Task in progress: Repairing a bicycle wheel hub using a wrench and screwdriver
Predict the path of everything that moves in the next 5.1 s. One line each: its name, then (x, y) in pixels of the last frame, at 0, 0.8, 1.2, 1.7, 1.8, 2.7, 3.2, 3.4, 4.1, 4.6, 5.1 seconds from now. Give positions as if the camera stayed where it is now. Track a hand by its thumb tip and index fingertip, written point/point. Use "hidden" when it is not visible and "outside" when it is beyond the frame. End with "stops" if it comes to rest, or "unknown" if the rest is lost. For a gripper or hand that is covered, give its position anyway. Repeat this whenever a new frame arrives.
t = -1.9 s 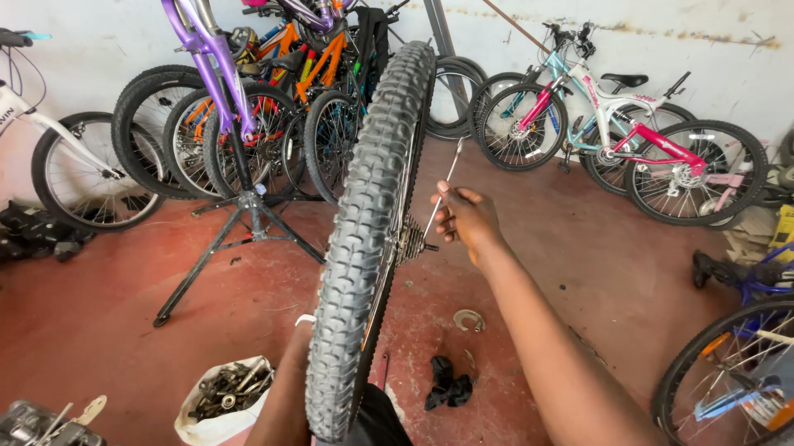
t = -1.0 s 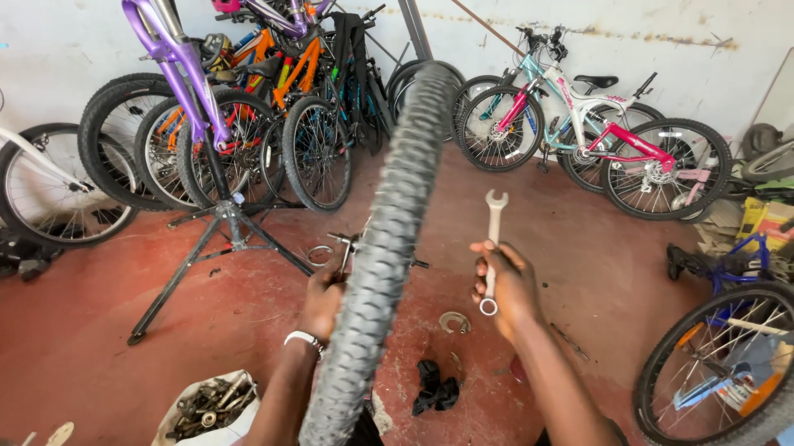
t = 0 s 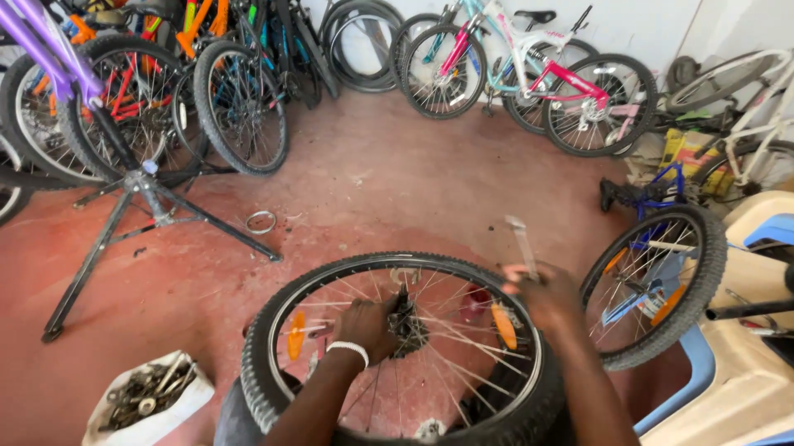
silver combination wrench: (527, 258) (396, 264) (386, 270) (403, 262) (407, 258) (407, 262) (404, 260) (405, 262) (412, 259) (413, 262) (442, 246)
black flat cone wrench with red handle: (354, 320) (338, 312) (335, 316) (336, 314) (337, 315) (340, 313) stops
left hand: (390, 332)/(393, 305) (382, 325)/(384, 303) (381, 330)/(382, 311) (383, 320)/(383, 297) (383, 321)/(384, 296) (386, 318)/(382, 300) stops
right hand: (512, 278)/(511, 272) (391, 292)/(397, 279) (385, 299)/(388, 276) (387, 287)/(396, 275) (387, 285)/(394, 269) (392, 292)/(398, 271) (391, 286)/(398, 272) (390, 285)/(396, 266) (393, 285)/(401, 264) (393, 290)/(404, 268) (433, 247)/(434, 248)

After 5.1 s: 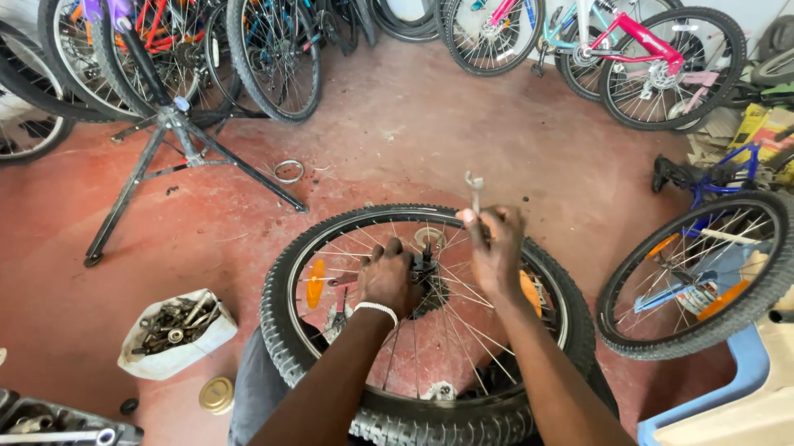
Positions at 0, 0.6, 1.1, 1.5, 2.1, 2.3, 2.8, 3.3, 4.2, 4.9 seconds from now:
silver combination wrench: (476, 217) (478, 232) (460, 233) (465, 245) (466, 245) (470, 250) (469, 265) (432, 282) (432, 286) (465, 243)
right hand: (466, 217)/(466, 218) (477, 233)/(467, 229) (460, 229)/(470, 253) (460, 243)/(481, 261) (457, 241)/(476, 259) (466, 245)/(481, 263) (470, 265)/(485, 277) (424, 281)/(428, 292) (436, 268)/(423, 278) (456, 234)/(465, 254)

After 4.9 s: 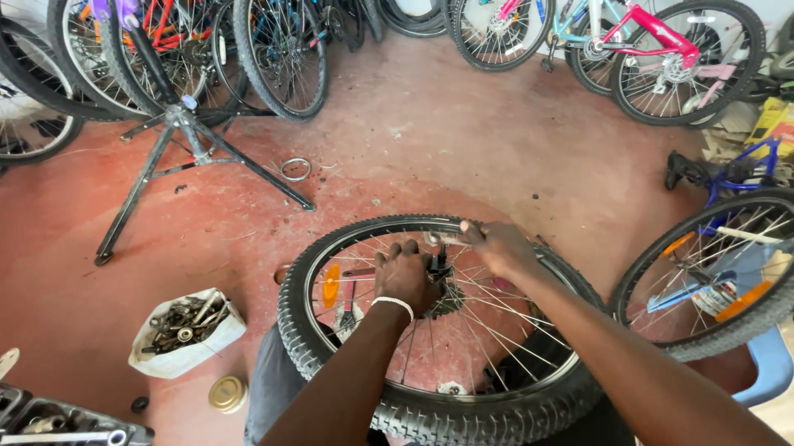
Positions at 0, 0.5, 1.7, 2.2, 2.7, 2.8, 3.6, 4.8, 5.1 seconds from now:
silver combination wrench: (476, 242) (482, 245) (481, 261) (480, 258) (479, 260) (479, 259) (486, 279) (486, 271) (460, 219)
black flat cone wrench with red handle: (375, 270) (373, 268) (374, 268) (374, 270) (372, 271) (372, 270) (374, 276) (362, 267) (402, 234)
left hand: (435, 283)/(427, 269) (424, 285)/(427, 268) (426, 282)/(433, 265) (432, 284)/(432, 260) (433, 283)/(432, 258) (432, 283)/(432, 260) (431, 285)/(432, 269) (431, 269)/(423, 258) (433, 227)/(410, 228)
right hand: (467, 232)/(476, 253) (471, 239)/(485, 256) (481, 259)/(486, 266) (478, 249)/(487, 262) (470, 253)/(484, 267) (466, 254)/(482, 266) (473, 274)/(473, 277) (483, 281)/(499, 290) (461, 238)/(461, 257)

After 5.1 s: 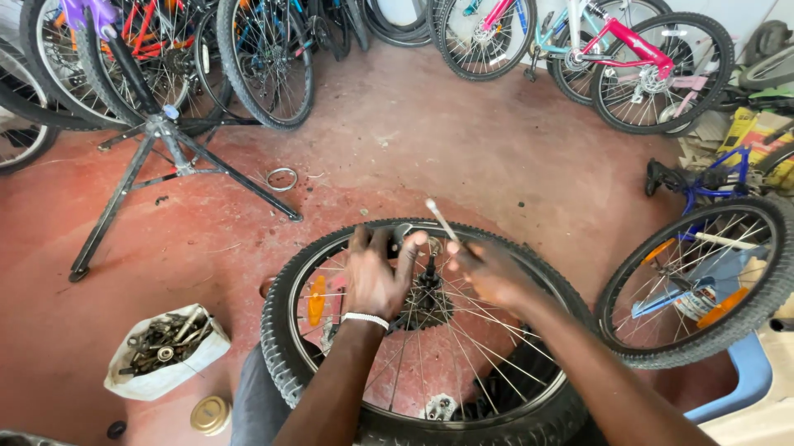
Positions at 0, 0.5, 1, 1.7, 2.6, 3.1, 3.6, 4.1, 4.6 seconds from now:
silver combination wrench: (449, 232) (361, 236) (370, 239) (447, 246) (477, 269) (474, 281) (475, 285) (474, 279) (380, 252)
black flat cone wrench with red handle: (391, 248) (369, 252) (373, 253) (388, 252) (417, 276) (418, 275) (417, 277) (368, 293) (317, 296)
left hand: (423, 240)/(399, 241) (382, 243)/(379, 254) (383, 236)/(395, 259) (397, 246)/(390, 255) (419, 283)/(435, 259) (422, 283)/(433, 264) (420, 287)/(430, 266) (404, 286)/(393, 280) (287, 274)/(307, 273)
right hand: (451, 250)/(451, 270) (436, 262)/(438, 260) (426, 262)/(437, 269) (462, 249)/(469, 263) (492, 266)/(502, 278) (486, 286)/(495, 294) (491, 298)/(488, 297) (492, 290)/(482, 280) (399, 259)/(396, 233)

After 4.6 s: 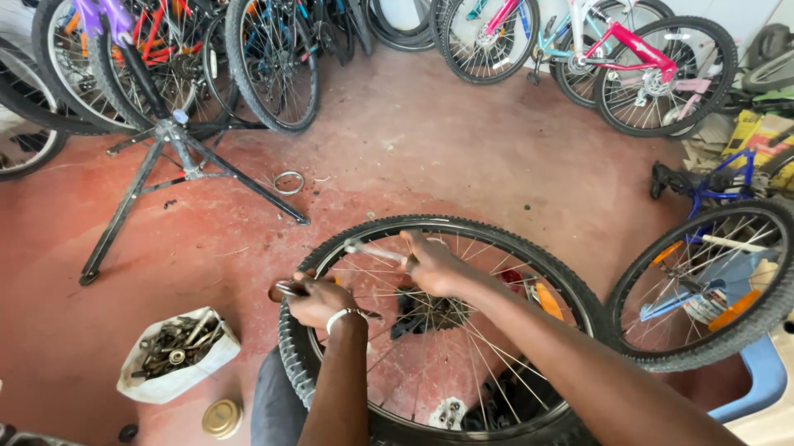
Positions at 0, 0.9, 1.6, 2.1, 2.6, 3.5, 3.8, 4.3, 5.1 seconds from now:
bicycle wheel with knobby tire and orange reflectors: (444, 327) (446, 335) (437, 329) (435, 331) (428, 328) (428, 328) (433, 331) (431, 328) (423, 319)
silver combination wrench: (387, 255) hidden hidden hidden hidden hidden hidden (462, 314) (448, 243)
black flat cone wrench with red handle: (325, 300) (414, 292) (427, 287) (416, 290) (404, 278) (407, 265) (422, 272) (449, 308) (413, 234)
left hand: (295, 278)/(315, 277) (435, 293)/(425, 284) (423, 302)/(423, 286) (412, 298)/(426, 289) (409, 287)/(422, 277) (414, 281)/(414, 276) (428, 292)/(426, 293) (457, 315)/(458, 315) (470, 250)/(460, 241)
right hand: (406, 262)/(403, 237) (447, 307)/(461, 287) (447, 293)/(453, 287) (443, 294)/(441, 274) (438, 294)/(439, 275) (439, 287)/(436, 269) (436, 290)/(437, 269) (447, 299)/(439, 278) (488, 293)/(488, 296)

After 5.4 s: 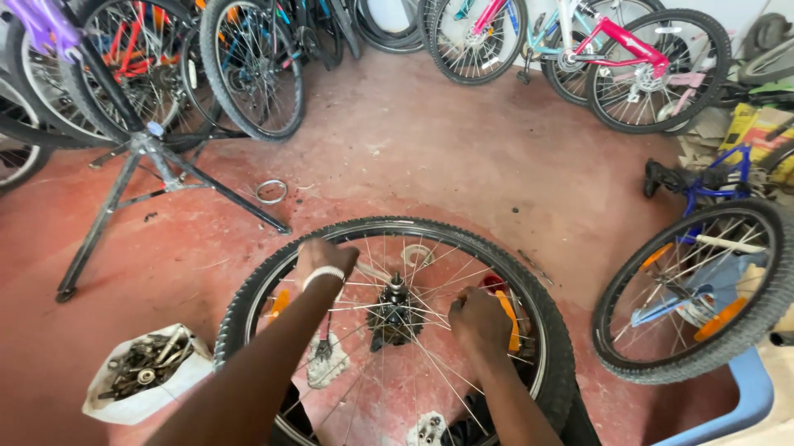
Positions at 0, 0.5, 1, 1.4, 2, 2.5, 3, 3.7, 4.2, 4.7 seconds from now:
bicycle wheel with knobby tire and orange reflectors: (395, 332) (400, 335) (395, 343) stops
silver combination wrench: (362, 268) (344, 277) (352, 315) (350, 304) (350, 273) (437, 276) (442, 306) (453, 303) stops
black flat cone wrench with red handle: (310, 254) (287, 269) (311, 334) (295, 330) (286, 315) (403, 278) (435, 265) (451, 267) stops
left hand: (355, 255)/(339, 260) (315, 272)/(301, 281) (339, 321)/(328, 345) (330, 305)/(337, 305) (308, 281)/(324, 269) (417, 287)/(428, 281) (442, 218)/(445, 215) (388, 281)/(397, 275) (401, 277)/(392, 284) (399, 285)/(395, 278)
right hand: (459, 300)/(456, 303) (456, 299)/(451, 299) (399, 296)/(396, 314) (397, 290)/(393, 321) (400, 291)/(392, 320) (459, 252)/(419, 271) (448, 265)/(432, 279) (459, 255)/(443, 278) stops

